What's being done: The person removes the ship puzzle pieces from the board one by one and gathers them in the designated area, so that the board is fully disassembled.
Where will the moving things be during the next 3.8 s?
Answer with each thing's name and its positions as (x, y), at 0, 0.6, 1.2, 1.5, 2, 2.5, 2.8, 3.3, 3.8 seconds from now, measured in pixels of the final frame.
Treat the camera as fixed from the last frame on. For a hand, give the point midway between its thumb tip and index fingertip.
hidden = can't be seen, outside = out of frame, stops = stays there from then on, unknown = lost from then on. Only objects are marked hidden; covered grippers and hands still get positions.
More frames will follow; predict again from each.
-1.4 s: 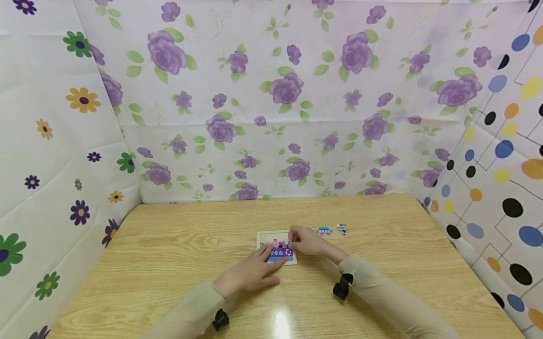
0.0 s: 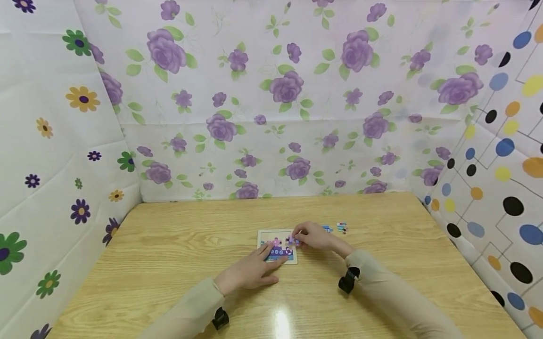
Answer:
purple and black puzzle piece: (293, 241) (308, 234) (320, 227) (324, 227) (323, 231) (317, 242) (315, 246) stops
right hand: (290, 235) (303, 228) (317, 220) (320, 219) (319, 224) (314, 233) (312, 238) stops

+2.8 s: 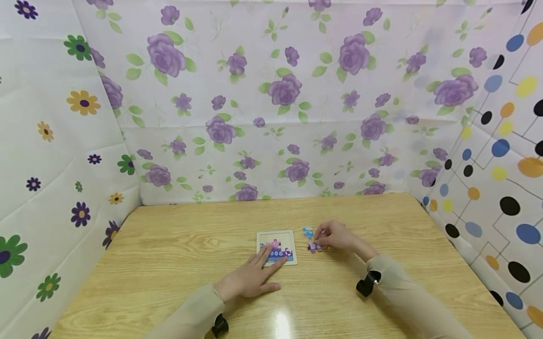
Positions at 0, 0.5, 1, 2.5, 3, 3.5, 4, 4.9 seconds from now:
right hand: (311, 239) (308, 241) (308, 241) (307, 234) (299, 229) (288, 234) (276, 242) (272, 243)

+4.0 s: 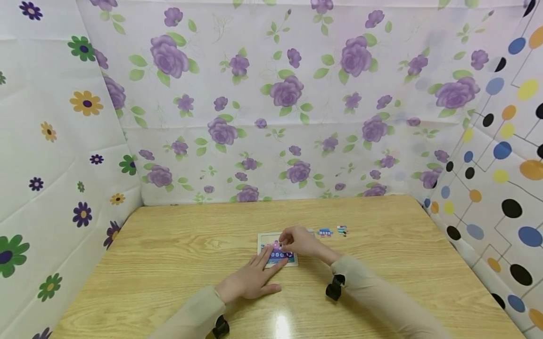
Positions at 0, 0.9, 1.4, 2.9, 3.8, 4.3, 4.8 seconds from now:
pink pig puzzle piece: (277, 247) (276, 247) (277, 245) (294, 240) (309, 239) (315, 239) (322, 241)
right hand: (277, 244) (273, 244) (274, 243) (292, 233) (305, 230) (311, 230) (318, 233)

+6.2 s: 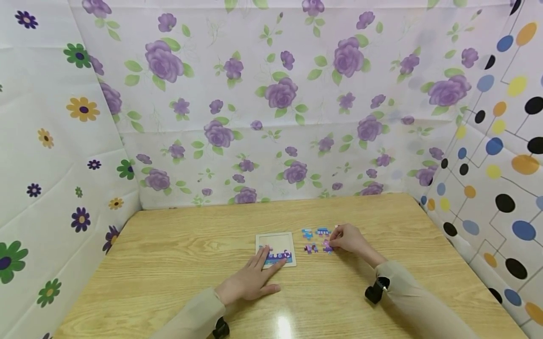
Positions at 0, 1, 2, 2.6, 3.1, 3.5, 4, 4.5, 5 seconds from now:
right hand: (325, 241) (313, 232) (285, 241) (283, 245) (281, 247) (275, 245) (267, 245) stops

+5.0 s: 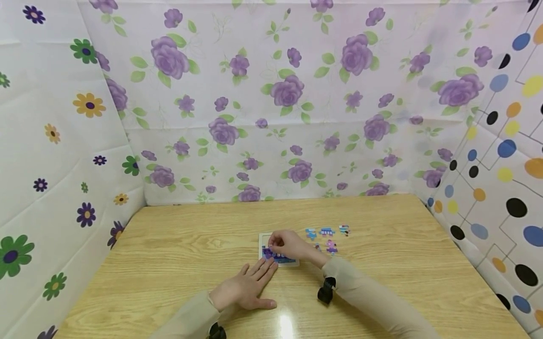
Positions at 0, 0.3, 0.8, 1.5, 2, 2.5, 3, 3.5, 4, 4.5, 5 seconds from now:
purple ship bow puzzle piece: (268, 250) (269, 252) (274, 250) (293, 245) (306, 244) (314, 243) (322, 239) (331, 237) (340, 239) (345, 242) (350, 244)
right hand: (267, 245) (267, 251) (272, 243) (290, 239) (302, 237) (309, 234) (317, 231) (326, 227) (335, 230) (343, 235) (349, 239)

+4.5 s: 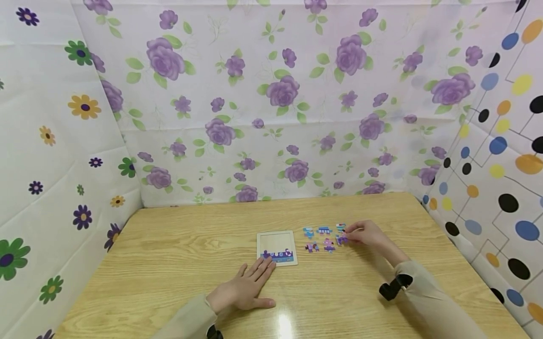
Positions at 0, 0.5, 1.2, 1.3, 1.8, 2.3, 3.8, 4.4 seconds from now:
right hand: (340, 233) (346, 237) (346, 236) (346, 235) (338, 227) (325, 226) (296, 239) (284, 251)

